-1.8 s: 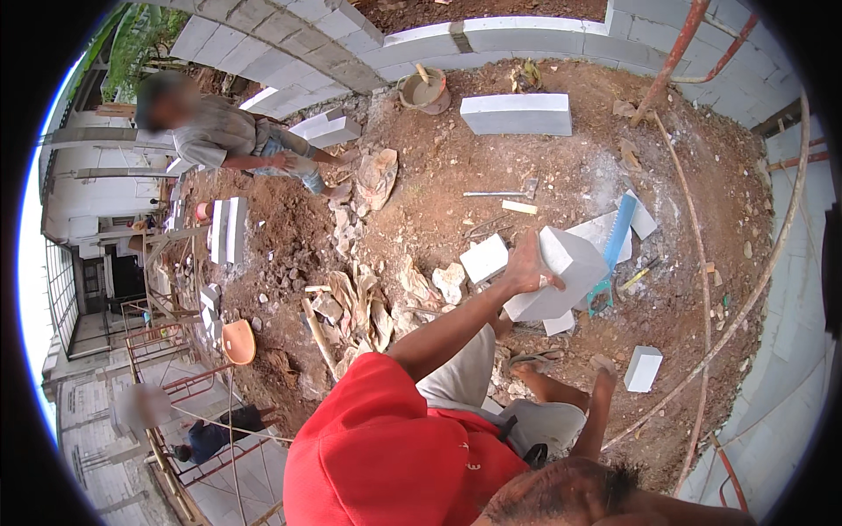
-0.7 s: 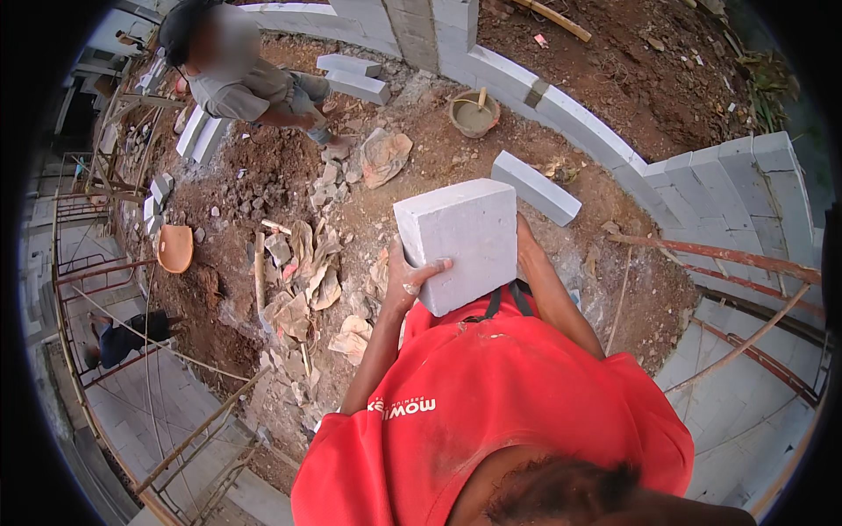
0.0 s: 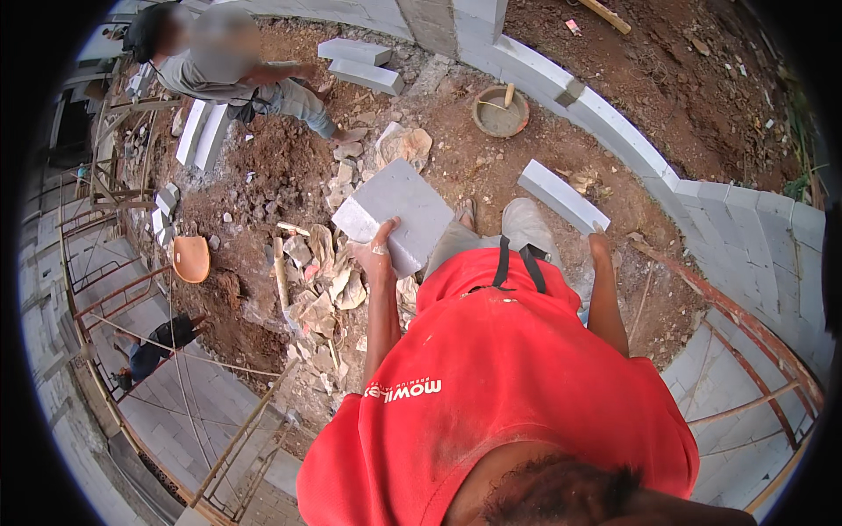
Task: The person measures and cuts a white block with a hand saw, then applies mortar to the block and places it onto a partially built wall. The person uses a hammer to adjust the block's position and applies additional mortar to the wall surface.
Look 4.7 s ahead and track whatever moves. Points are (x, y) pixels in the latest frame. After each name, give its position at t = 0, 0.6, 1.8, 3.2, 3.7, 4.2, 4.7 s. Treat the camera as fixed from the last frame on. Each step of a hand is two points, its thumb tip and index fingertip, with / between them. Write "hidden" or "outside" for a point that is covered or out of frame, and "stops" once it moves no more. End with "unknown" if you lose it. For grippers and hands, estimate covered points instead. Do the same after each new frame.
cut white block: (393, 216) (376, 153) (399, 118) (391, 123) (390, 119) (391, 115) (409, 118)
trowel with wooden handle: (508, 100) (508, 100) (508, 100) (487, 121) (505, 115) (560, 42) hidden
left hand: (393, 222)/(366, 217) (382, 154)/(350, 159) (395, 129)/(376, 113) (387, 135)/(366, 117) (388, 133)/(366, 113) (397, 126)/(371, 110) (419, 125)/(387, 115)
right hand: (585, 232)/(588, 221) (545, 171)/(545, 176) (512, 114)/(523, 114) (476, 127)/(476, 134) (497, 147)/(496, 149) (570, 97)/(562, 92) unknown

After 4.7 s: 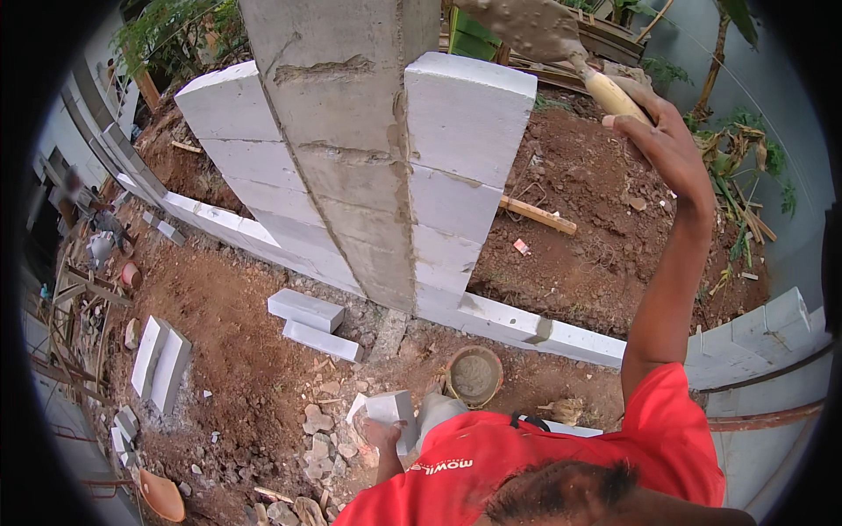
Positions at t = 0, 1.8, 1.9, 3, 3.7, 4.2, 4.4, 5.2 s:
cut white block: (392, 417) (414, 369) (413, 370) (425, 365) (502, 345) (487, 344) (487, 342) (469, 343)
trowel with wooden handle: (546, 39) (495, 395) (492, 396) (483, 390) (536, 357) (548, 367) (572, 373) (506, 405)
left hand: (405, 424)/(367, 415) (404, 366)/(401, 371) (407, 369)/(401, 373) (417, 383)/(404, 355) (472, 368)/(481, 324) (473, 369)/(465, 321) (469, 371)/(462, 324) (455, 368)/(445, 326)
right hand: (612, 125)/(608, 88) (493, 414)/(497, 417) (489, 416)/(493, 419) (484, 409)/(483, 402) (563, 404)/(568, 382) (545, 425)/(559, 411) (560, 420)/(567, 407) (528, 433)/(532, 424)

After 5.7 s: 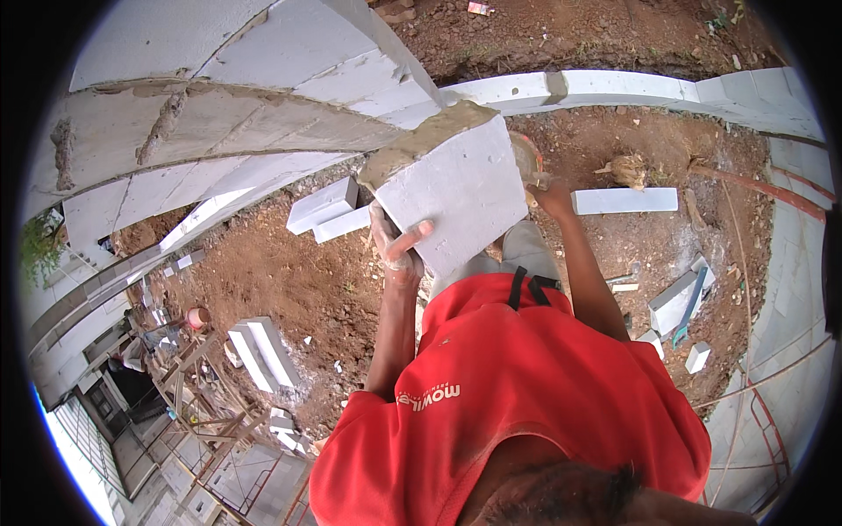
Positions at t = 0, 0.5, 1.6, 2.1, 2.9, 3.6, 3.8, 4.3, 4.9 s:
cut white block: (447, 188) (504, 131) outside outside hidden hidden hidden hidden hidden
left hand: (426, 229)/(395, 184) (434, 254)/(424, 136) outside outside unknown
right hand: (524, 185)/(534, 185) (642, 209)/(601, 129) (643, 14)/outside outside unknown

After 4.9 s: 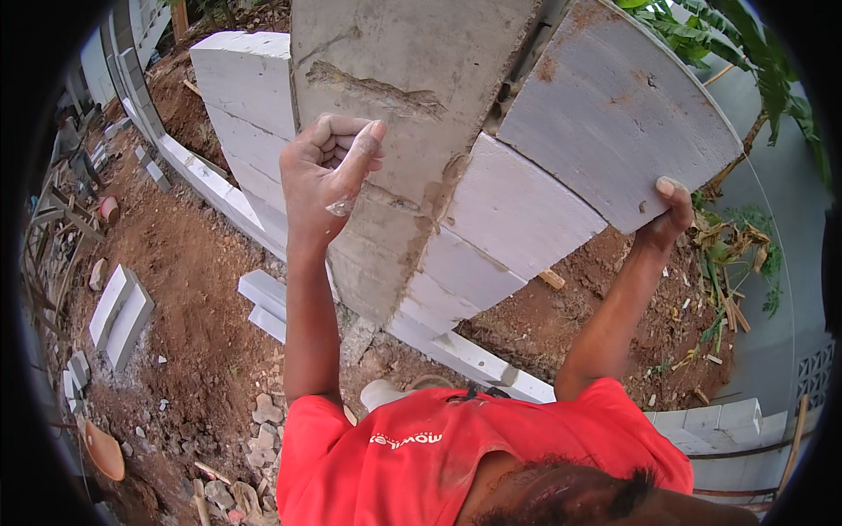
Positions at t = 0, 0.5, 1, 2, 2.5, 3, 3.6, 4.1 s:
cut white block: (616, 112) (606, 115) (621, 117) (604, 111) (600, 138) (584, 142) (609, 116) (619, 126)
left hand: (375, 126)/(371, 134) (469, 90)/(466, 59) (597, 80)/outside (571, 80)/outside (564, 77)/outside unknown
right hand: (661, 180)/(660, 147) (643, 179)/(645, 151) (635, 171)/(643, 129) (722, 173)/(688, 127) (713, 175)/(689, 133) (723, 194)/(704, 143) (725, 189)/(707, 149) (654, 276)/(641, 265)

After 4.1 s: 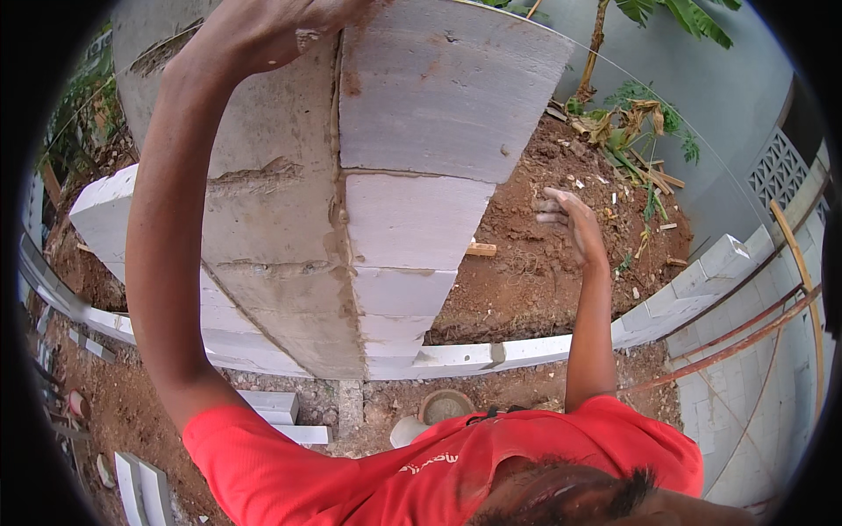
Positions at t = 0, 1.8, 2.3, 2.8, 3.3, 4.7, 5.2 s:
cut white block: (450, 92) hidden (588, 294) (588, 294) (588, 294) (434, 91) (445, 81)
hatchet-style hammer with metal handle: hidden (541, 496) (541, 496) (541, 496) hidden (566, 243) (527, 184)
right hand: (564, 195)/(547, 193) (522, 498)/(518, 501) (530, 500)/(526, 500) (485, 515)/(481, 519) (504, 513)/(507, 519) (573, 265)/(554, 289) (565, 197)/(542, 233)

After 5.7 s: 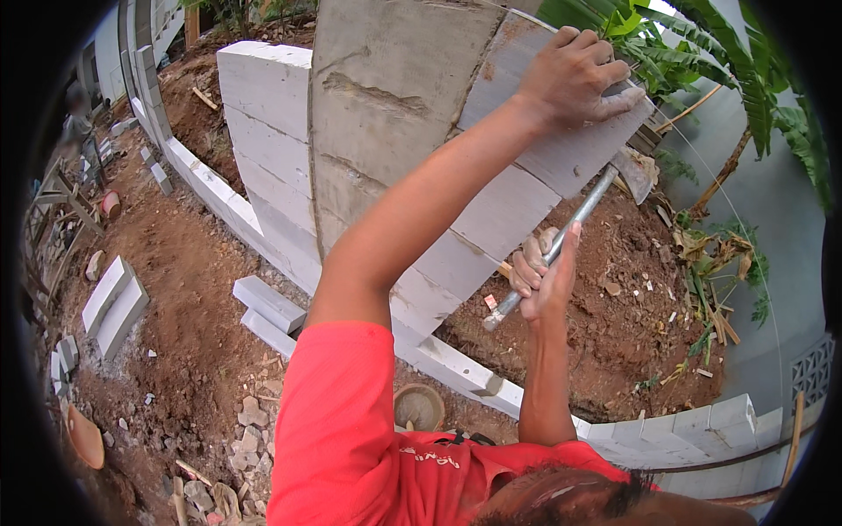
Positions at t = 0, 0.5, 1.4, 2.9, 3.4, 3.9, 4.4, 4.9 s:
cut white block: (553, 112) (545, 126) (576, 133) (570, 123) (571, 128) (589, 121) (567, 103) (569, 108)
hatchet-style hammer with metal handle: (585, 210) (663, 287) (600, 240) (580, 198) (568, 213) (568, 224) (555, 198) (559, 200)
left hand: (629, 99)/(611, 76) (619, 82)/(611, 67) (614, 85)/(609, 69) (532, 72)/(533, 22) (502, 61)/(524, 17) (494, 68)/(521, 22) (458, 46)/(486, 2) (462, 50)/(492, 5)
right hand: (603, 239)/(571, 256) (658, 289)/(622, 291) (574, 252)/(542, 271) (555, 213)/(533, 243) (545, 239)/(522, 261) (529, 242)/(504, 256) (530, 236)/(487, 243) (534, 230)/(496, 242)

